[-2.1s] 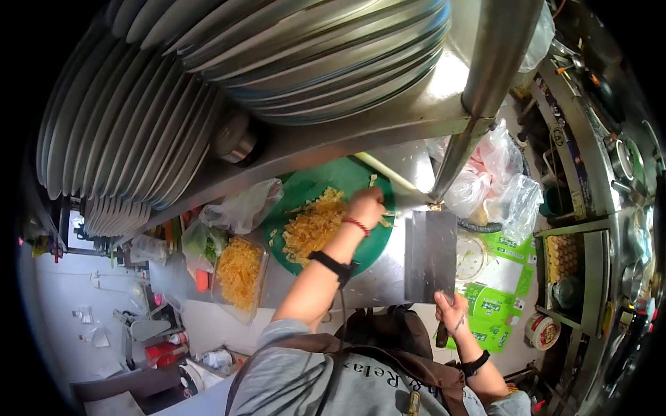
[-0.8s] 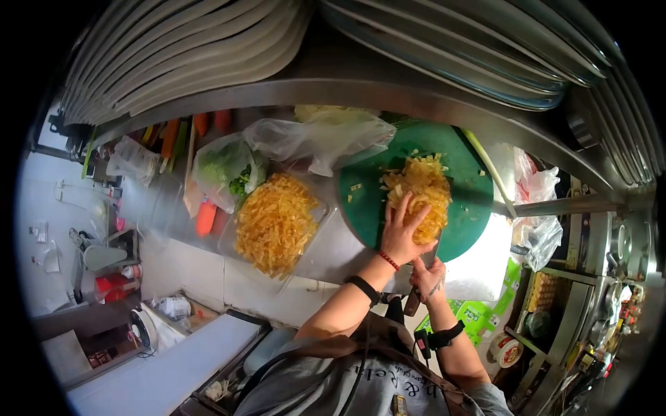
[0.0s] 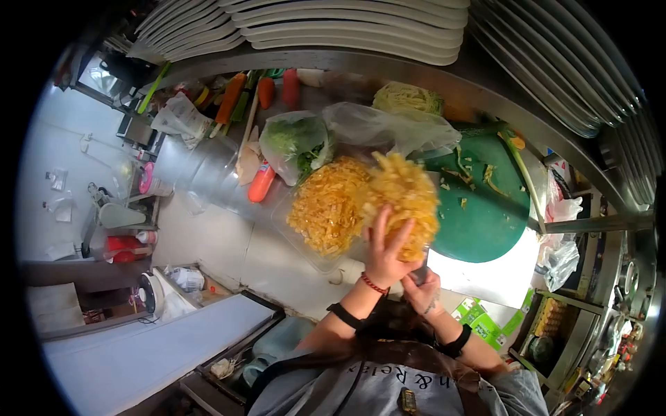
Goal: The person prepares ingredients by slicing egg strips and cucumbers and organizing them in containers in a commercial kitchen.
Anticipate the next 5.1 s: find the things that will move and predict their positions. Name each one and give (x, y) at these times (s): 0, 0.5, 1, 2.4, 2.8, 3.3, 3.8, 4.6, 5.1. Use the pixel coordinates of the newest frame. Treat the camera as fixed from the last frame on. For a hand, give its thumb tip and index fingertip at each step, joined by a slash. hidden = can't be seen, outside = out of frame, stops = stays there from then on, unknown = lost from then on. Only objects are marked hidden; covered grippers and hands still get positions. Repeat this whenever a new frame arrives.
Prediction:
steel cleaver with wooden handle: (418, 266) (375, 242) (521, 249) (447, 217) (391, 236) (373, 242) (506, 253) (526, 242) (480, 219)
pile of sliced yellow egg strips: (401, 203) (338, 192) (341, 197) stops
left hand: (423, 255)/(411, 219) (348, 207)/(322, 193) (421, 212)/(413, 190) (445, 203)/(430, 181) (358, 196)/(355, 178) (304, 205)/(330, 185) (445, 181)/(456, 159) (468, 213)/(481, 203) (470, 215)/(473, 208)
right hand: (402, 276)/(404, 270) (395, 281)/(397, 281) (507, 277)/(508, 283) (449, 257)/(452, 259) (408, 269)/(408, 268) (400, 282)/(403, 285) (502, 292)/(503, 291) (534, 286)/(536, 284) (505, 261)/(504, 253)

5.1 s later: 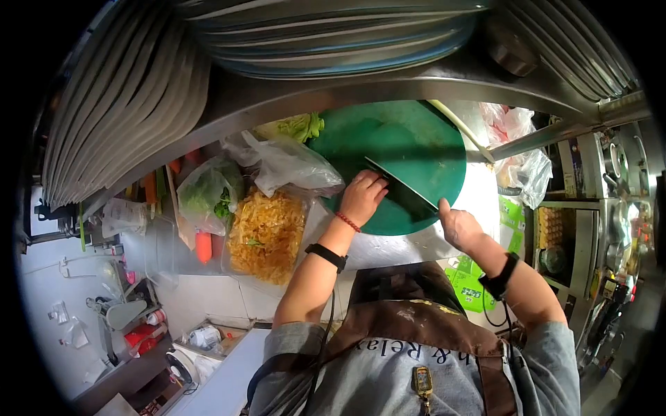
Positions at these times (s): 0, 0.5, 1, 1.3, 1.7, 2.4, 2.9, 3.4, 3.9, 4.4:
steel cleaver with wooden handle: (404, 187) (399, 181) (386, 179) (384, 178) (376, 179) (370, 180) (432, 217) (444, 207) (429, 235) (445, 192)
green cucumber: (393, 193) (393, 193) (393, 198) (386, 194) (383, 191) (389, 179) (404, 189) (404, 189) (408, 185) (402, 191)
left hand: (386, 191)/(386, 183) (382, 191)/(381, 182) (376, 192)/(378, 184) (362, 185)/(364, 177) (362, 185)/(362, 177) (359, 186)/(363, 177) (417, 217)/(435, 199) (435, 222)/(452, 200) (405, 197)/(427, 185) (393, 210)/(408, 169)
right hand: (449, 219)/(446, 211) (441, 219)/(441, 209) (433, 208)/(432, 199) (431, 207)/(430, 198) (421, 213)/(420, 202) (400, 208)/(406, 199) (453, 235)/(453, 228) (466, 227)/(465, 220) (478, 252)/(477, 246) (463, 246)/(464, 232)

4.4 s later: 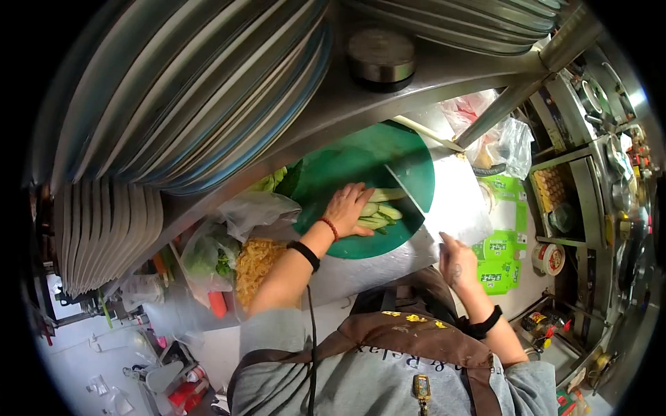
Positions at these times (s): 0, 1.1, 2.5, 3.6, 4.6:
steel cleaver with wooden handle: (412, 202) (334, 222) (335, 236) (351, 248) (365, 186)
green cucumber: (377, 210) (358, 215) (357, 210) (261, 287) (261, 287)
left hand: (370, 232)/(372, 189) (342, 232)/(337, 224) (378, 227)/(353, 208) (368, 219)/(349, 199) (201, 341)/(210, 338)
right hand: (444, 249)/(442, 235) (400, 246)/(397, 230) (380, 261)/(383, 248) (393, 273)/(395, 257) (392, 217)/(401, 210)

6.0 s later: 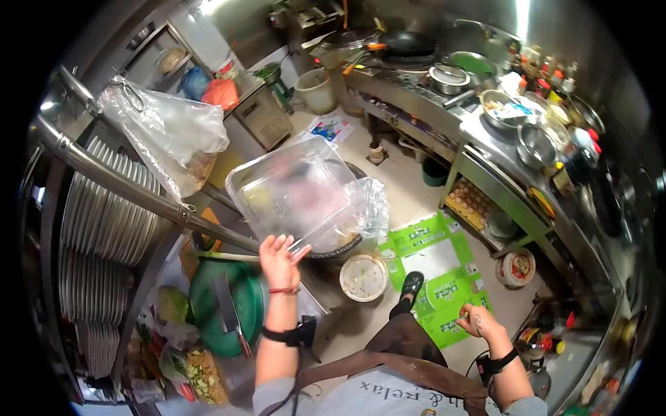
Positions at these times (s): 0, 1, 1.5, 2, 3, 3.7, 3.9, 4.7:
clear rectangular plastic container: (296, 196) (357, 83) (372, 61) (406, 23) (401, 19) (420, 6) (422, 4) (409, 2)
perforated metal strainer with handle: (473, 66) (459, 31) (455, 23) (452, 4) (446, 16) (443, 6) (444, 10) outside
heap of green beans: (473, 64) (459, 31) (455, 23) (452, 5) (446, 17) (437, 13) outside (404, 1)

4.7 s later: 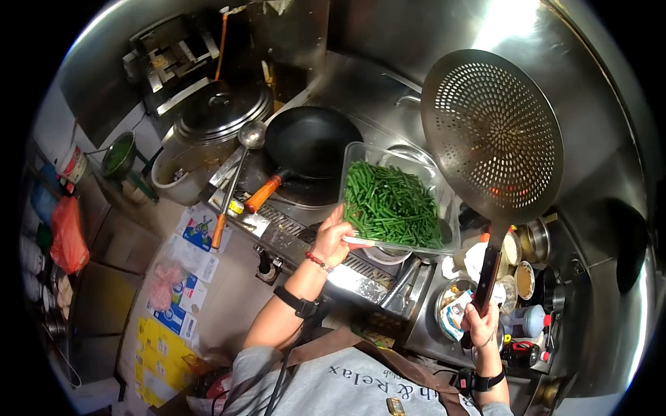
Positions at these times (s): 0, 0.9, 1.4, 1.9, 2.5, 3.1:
clear rectangular plastic container: (400, 200) (322, 273) outside outside outside hidden
perforated metal strainer with handle: (492, 135) (558, 249) (544, 237) hidden hidden hidden
heap of green beans: (391, 204) (319, 284) outside outside outside hidden
left hand: (351, 231)/(356, 200) (297, 368)/(269, 331) outside outside outside unknown
right hand: (467, 308)/(473, 293) (544, 258)/(543, 262) (553, 224)/(554, 222) outside outside outside

